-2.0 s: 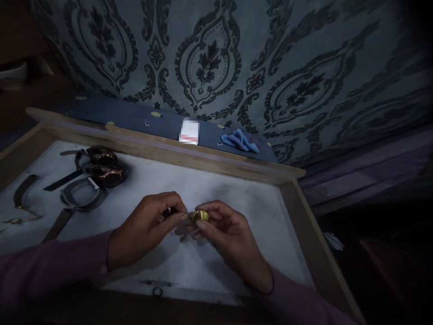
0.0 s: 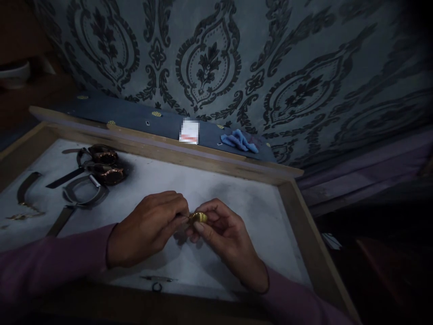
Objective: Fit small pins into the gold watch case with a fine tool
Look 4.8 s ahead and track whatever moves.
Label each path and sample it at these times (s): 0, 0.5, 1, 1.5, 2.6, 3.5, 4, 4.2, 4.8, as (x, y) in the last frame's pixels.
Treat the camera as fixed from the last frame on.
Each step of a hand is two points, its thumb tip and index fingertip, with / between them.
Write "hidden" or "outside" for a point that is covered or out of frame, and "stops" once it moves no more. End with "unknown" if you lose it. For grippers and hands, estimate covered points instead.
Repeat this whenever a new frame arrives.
gold watch case: (199, 218) (201, 217) (202, 217) (209, 218) (211, 210) (226, 199) stops
left hand: (188, 216)/(184, 228) (186, 215)/(186, 227) (190, 216)/(187, 227) (196, 215)/(192, 228) (200, 208)/(198, 216) (213, 198)/(208, 209) (211, 197)/(208, 208) (210, 197)/(205, 211) (213, 198)/(209, 210)
right hand: (194, 223)/(197, 218) (196, 221)/(200, 218) (197, 222)/(200, 217) (201, 224)/(205, 218) (207, 215)/(206, 205) (224, 205)/(222, 192) (222, 206)/(221, 192) (221, 207)/(221, 192) (224, 206)/(225, 193)

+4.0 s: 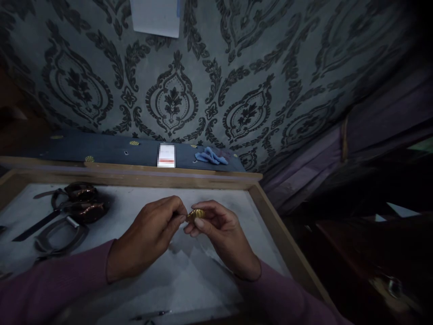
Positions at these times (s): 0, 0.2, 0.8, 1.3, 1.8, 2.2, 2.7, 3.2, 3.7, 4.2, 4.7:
left hand: (184, 214)/(183, 225) (184, 215)/(181, 228) (186, 215)/(184, 226) (185, 215)/(184, 226) (186, 217)/(182, 228) (186, 218)/(183, 228) (190, 219)/(185, 228) stops
right hand: (194, 220)/(192, 208) (193, 221)/(192, 209) (195, 220)/(195, 209) (193, 221)/(193, 209) (193, 223)/(193, 212) (192, 223)/(192, 212) (191, 223)/(195, 217) (190, 223)/(195, 220) (190, 223)/(194, 221) (190, 222)/(196, 221) (189, 225)/(194, 225)

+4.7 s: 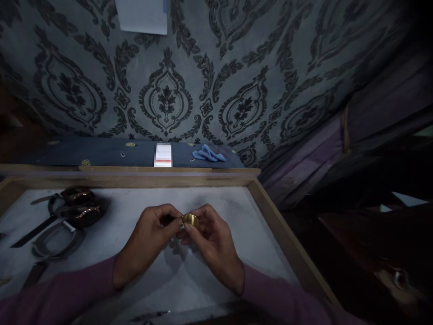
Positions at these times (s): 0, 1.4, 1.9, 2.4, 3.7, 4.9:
gold watch case: (190, 220) (191, 220) (189, 220) (190, 219) (189, 216) (182, 224)
thin black watch strap: (166, 219) (167, 222) (165, 222) (166, 222) (153, 245) (155, 240)
left hand: (186, 219)/(185, 228) (185, 220)/(185, 232) (184, 219)/(185, 233) (184, 220)/(185, 235) (166, 224)/(172, 231) (135, 312)/(136, 319)
right hand: (184, 224)/(189, 224) (183, 222)/(189, 223) (182, 223)/(189, 223) (180, 221)/(190, 222) (181, 217)/(182, 218) (173, 228)/(182, 236)

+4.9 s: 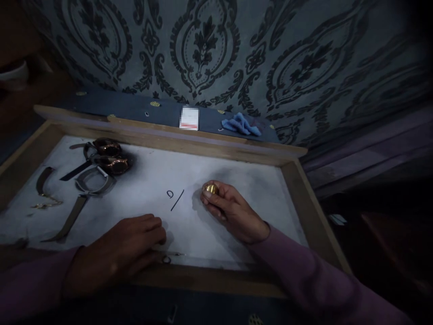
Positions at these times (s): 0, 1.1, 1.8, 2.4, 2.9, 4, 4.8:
gold watch case: (210, 190) (213, 189) (210, 192) (209, 194) (208, 195) (208, 196) (204, 200)
thin metal spring bar tool: (166, 253) hidden (172, 204) (189, 196) (191, 197) (196, 197) (197, 199)
left hand: (160, 249)/(160, 254) (158, 230)/(165, 238) (175, 207)/(174, 210) (189, 198)/(183, 209) (189, 200)/(184, 209) (184, 201)/(186, 207) (172, 203)/(184, 212)
right hand: (201, 191)/(208, 200) (203, 190)/(208, 199) (199, 193)/(205, 201) (198, 195)/(203, 201) (197, 197)/(203, 202) (196, 196)/(202, 204) (194, 203)/(200, 209)

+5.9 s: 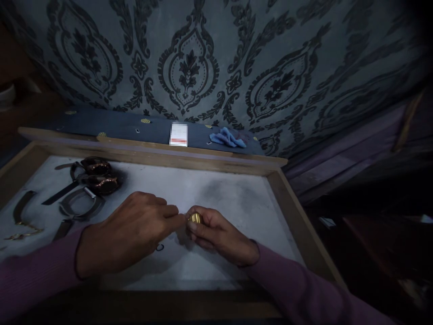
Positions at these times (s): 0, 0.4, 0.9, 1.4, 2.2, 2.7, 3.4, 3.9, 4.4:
gold watch case: (195, 218) (196, 218) (197, 216) (197, 214) (198, 208) (196, 208) (198, 204) (197, 208) (191, 209)
thin metal spring bar tool: hidden hidden (175, 216) (163, 193) (148, 190) (157, 198) (154, 197) (171, 205) (171, 204)
left hand: (166, 221)/(172, 231) (171, 218)/(178, 227) (178, 218)/(187, 224) (168, 193)/(171, 197) (156, 190)/(153, 192) (154, 197)/(154, 203) (153, 196)/(150, 204) (182, 202)/(178, 208) (195, 213)/(187, 216)
right hand: (185, 221)/(188, 228) (186, 220)/(189, 227) (190, 219)/(192, 226) (189, 217)/(195, 225) (192, 212)/(195, 212) (194, 214)/(190, 211) (196, 208)/(191, 203) (194, 207)/(184, 204) (189, 209)/(178, 201)

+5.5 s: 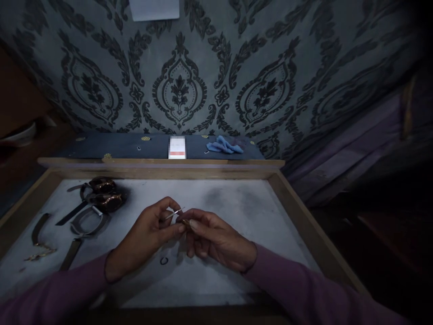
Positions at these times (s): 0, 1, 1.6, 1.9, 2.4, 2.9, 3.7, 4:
thin metal spring bar tool: (171, 215) (175, 221) (176, 229) (175, 228) (176, 229) (177, 230) (178, 234) (177, 234)
left hand: (189, 226)/(181, 219) (177, 222)/(180, 238) (175, 231)/(179, 245) (172, 231)/(177, 245) (173, 232)/(177, 247) (173, 233)/(175, 248) (176, 236)/(177, 252) (175, 234)/(174, 251)
right hand: (188, 219)/(179, 221) (188, 229)/(191, 226) (184, 230)/(185, 232) (183, 229)/(182, 229) (182, 232)/(181, 232) (181, 233)/(179, 235) (180, 239)/(183, 239) (180, 237)/(183, 240)

